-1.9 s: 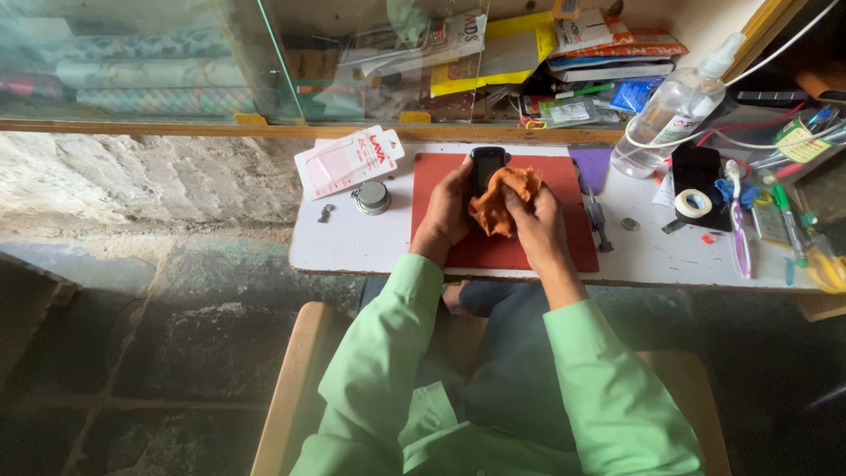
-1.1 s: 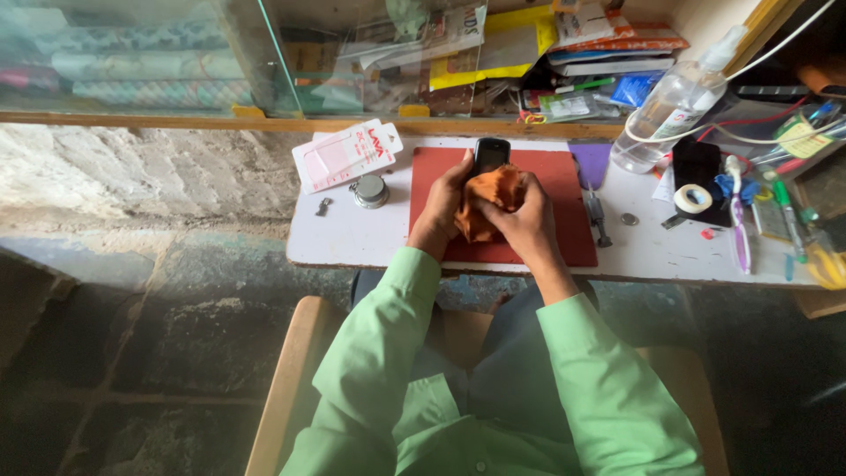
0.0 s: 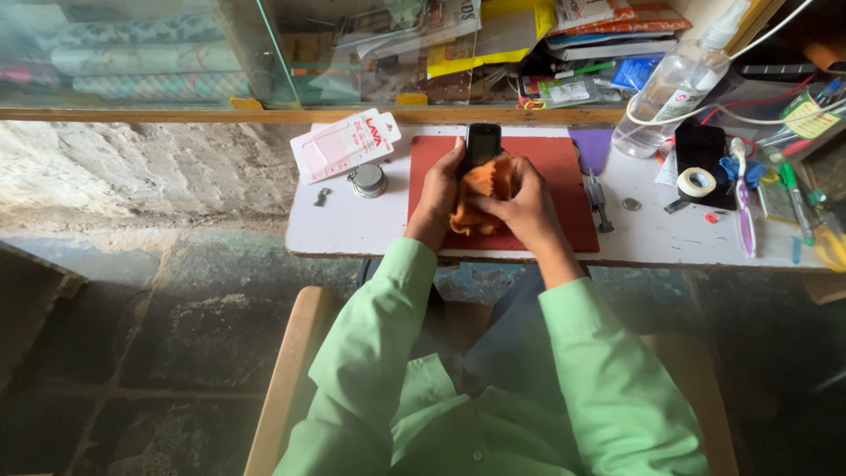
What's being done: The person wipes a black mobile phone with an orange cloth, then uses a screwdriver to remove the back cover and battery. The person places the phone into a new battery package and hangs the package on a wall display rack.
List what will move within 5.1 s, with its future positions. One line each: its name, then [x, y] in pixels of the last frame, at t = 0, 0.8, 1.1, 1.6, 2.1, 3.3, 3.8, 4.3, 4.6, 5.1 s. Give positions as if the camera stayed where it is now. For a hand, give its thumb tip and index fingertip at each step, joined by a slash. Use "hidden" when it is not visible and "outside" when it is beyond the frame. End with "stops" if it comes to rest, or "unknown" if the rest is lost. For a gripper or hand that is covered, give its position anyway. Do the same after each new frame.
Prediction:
black mobile phone: [481, 159] [456, 154] [462, 158] [475, 187] stops
orange cloth: [482, 193] [546, 167] [544, 177] [614, 181] [501, 212] [493, 192] [496, 189] [500, 218] [507, 219] [497, 206]
left hand: [457, 139]/[487, 147] [431, 139]/[435, 115] [456, 159]/[427, 128] [464, 206]/[435, 165] [461, 215]/[443, 171] stops
right hand: [475, 195]/[493, 169] [561, 169]/[561, 154] [543, 174]/[554, 160] [611, 184]/[624, 168] [526, 211]/[521, 197] [525, 194]/[516, 184] [525, 194]/[511, 176] [527, 227]/[515, 209] [530, 224]/[522, 205] [519, 213]/[509, 195]

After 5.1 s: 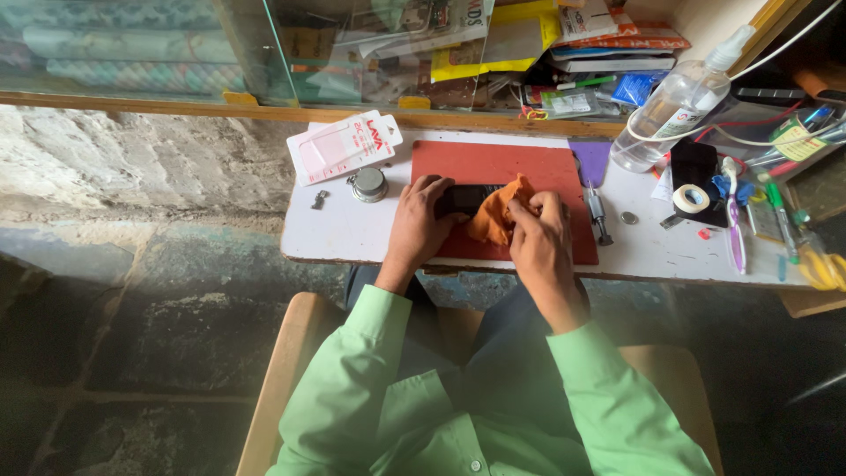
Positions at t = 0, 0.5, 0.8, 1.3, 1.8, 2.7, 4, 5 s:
orange cloth: [500, 212] [498, 204] [499, 206] [491, 195] [495, 210] [499, 227] [494, 248] [513, 234]
left hand: [460, 216]/[451, 181] [457, 217]/[451, 180] [458, 215]/[450, 180] [455, 216]/[452, 179] [464, 220]/[447, 175] [480, 228]/[461, 187] [485, 232]/[490, 234] [502, 242]/[500, 231]
right hand: [522, 219]/[512, 201] [524, 212]/[515, 195] [523, 217]/[513, 199] [516, 204]/[503, 186] [512, 205]/[508, 196] [518, 235]/[512, 226] [522, 234]/[509, 234] [531, 256]/[546, 232]

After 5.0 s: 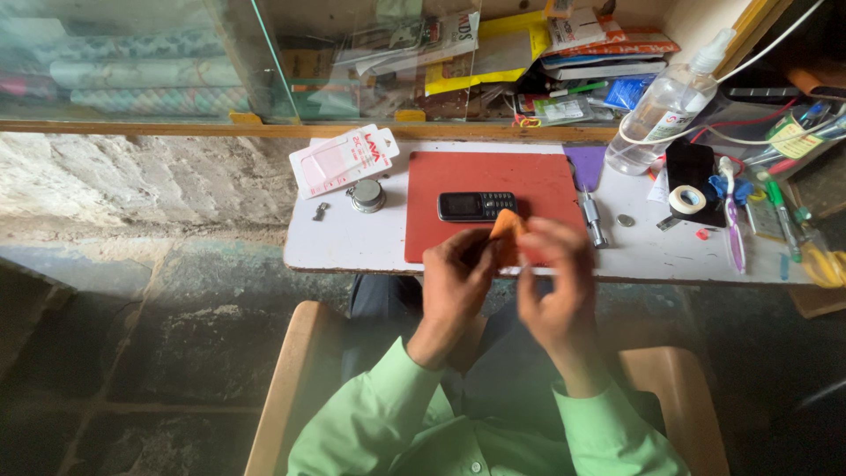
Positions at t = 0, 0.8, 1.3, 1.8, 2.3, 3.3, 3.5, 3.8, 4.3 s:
orange cloth: [505, 235] [513, 197] [489, 182] [483, 180] [477, 182] [439, 199] [467, 182] [436, 182] [510, 187]
left hand: [495, 244]/[493, 233] [455, 234]/[444, 183] [449, 225]/[437, 176] [450, 223]/[434, 175] [449, 224]/[435, 175] [439, 218]/[431, 167] [448, 224]/[433, 172] [443, 217]/[432, 168] [450, 224]/[432, 169]
right hand: [522, 256]/[534, 233] [531, 212]/[531, 198] [503, 200]/[496, 191] [499, 199]/[489, 187] [488, 203]/[479, 190] [461, 226]/[451, 217] [478, 206]/[472, 197] [451, 205]/[448, 205] [520, 218]/[513, 198]

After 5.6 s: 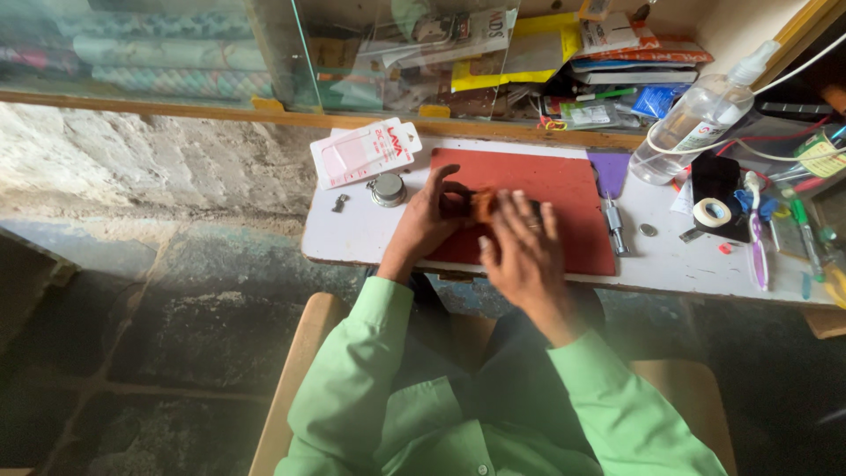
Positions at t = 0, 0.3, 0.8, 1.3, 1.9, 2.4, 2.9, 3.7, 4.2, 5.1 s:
orange cloth: [485, 205] [461, 190] [460, 185] [526, 190] [465, 201] [486, 209] [498, 199] [458, 200] [520, 222] [457, 190]
right hand: [484, 238]/[495, 209] [457, 229]/[473, 195] [448, 222]/[474, 181] [498, 222]/[541, 192] [459, 259]/[479, 207] [473, 260]/[501, 208] [478, 247]/[509, 201] [447, 261]/[463, 207] [516, 283]/[525, 224] [450, 247]/[464, 195]

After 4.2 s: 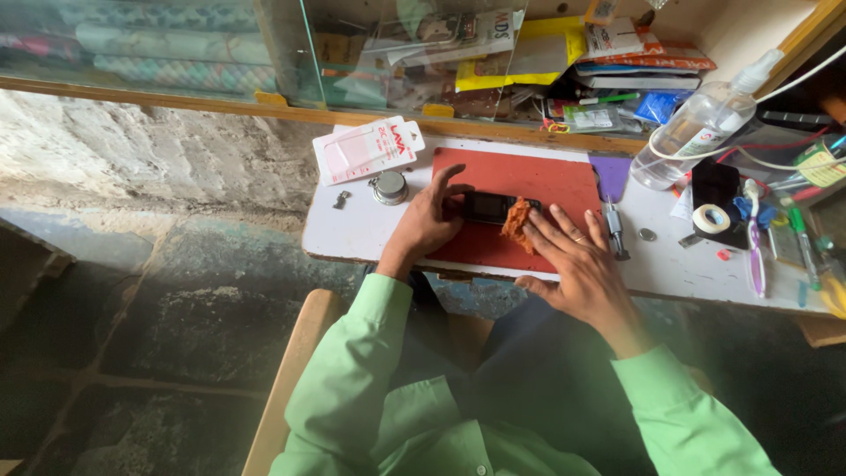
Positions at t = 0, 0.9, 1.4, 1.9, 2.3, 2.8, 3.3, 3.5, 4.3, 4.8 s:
black mobile phone: [501, 209] [507, 211] [507, 202] [505, 205] [504, 206] [507, 202] [496, 195] [490, 189] [520, 157] [515, 166]
orange cloth: [521, 222] [459, 189] [468, 188] [540, 187] [522, 185] [489, 184] [637, 194] [647, 193] [647, 205] [647, 205]
left hand: [455, 220]/[461, 166] [462, 224]/[456, 160] [468, 223]/[457, 161] [478, 226]/[467, 172] [473, 222]/[467, 174] [474, 222]/[467, 176] [470, 200]/[466, 179] [458, 182]/[459, 177] [502, 154]/[514, 135] [515, 172]/[509, 136]
right hand: [516, 282]/[526, 224] [450, 246]/[465, 195] [458, 223]/[477, 186] [498, 208]/[545, 186] [482, 225]/[518, 189] [464, 228]/[493, 191] [641, 210]/[651, 188] [605, 205]/[632, 180] [513, 188]/[529, 156] [530, 176]/[536, 159]

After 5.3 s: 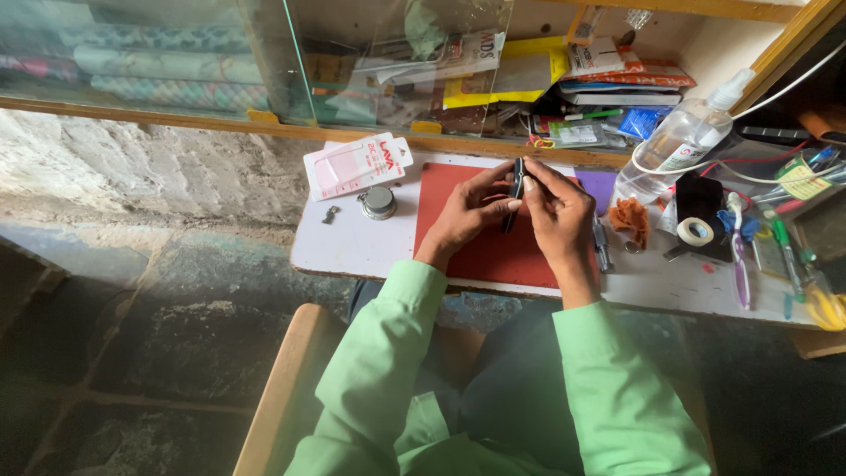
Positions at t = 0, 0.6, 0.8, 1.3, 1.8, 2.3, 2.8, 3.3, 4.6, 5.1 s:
black mobile phone: [514, 193] [513, 195] [512, 192] [514, 193] [514, 184] [498, 186] [498, 186] [500, 190] [530, 183] [534, 184]
left hand: [514, 205]/[514, 162] [515, 206]/[513, 163] [514, 202]/[511, 162] [516, 205]/[511, 162] [509, 200]/[509, 159] [486, 170]/[481, 149] [487, 170]/[488, 148] [494, 171]/[493, 147] [488, 181]/[492, 158] [485, 181]/[498, 157]
right hand: [527, 182]/[528, 161] [537, 189]/[533, 162] [524, 189]/[524, 164] [525, 188]/[527, 164] [517, 189]/[525, 164] [523, 200]/[519, 182] [514, 216]/[514, 194] [511, 223]/[510, 191] [550, 200]/[559, 181] [550, 203]/[567, 182]

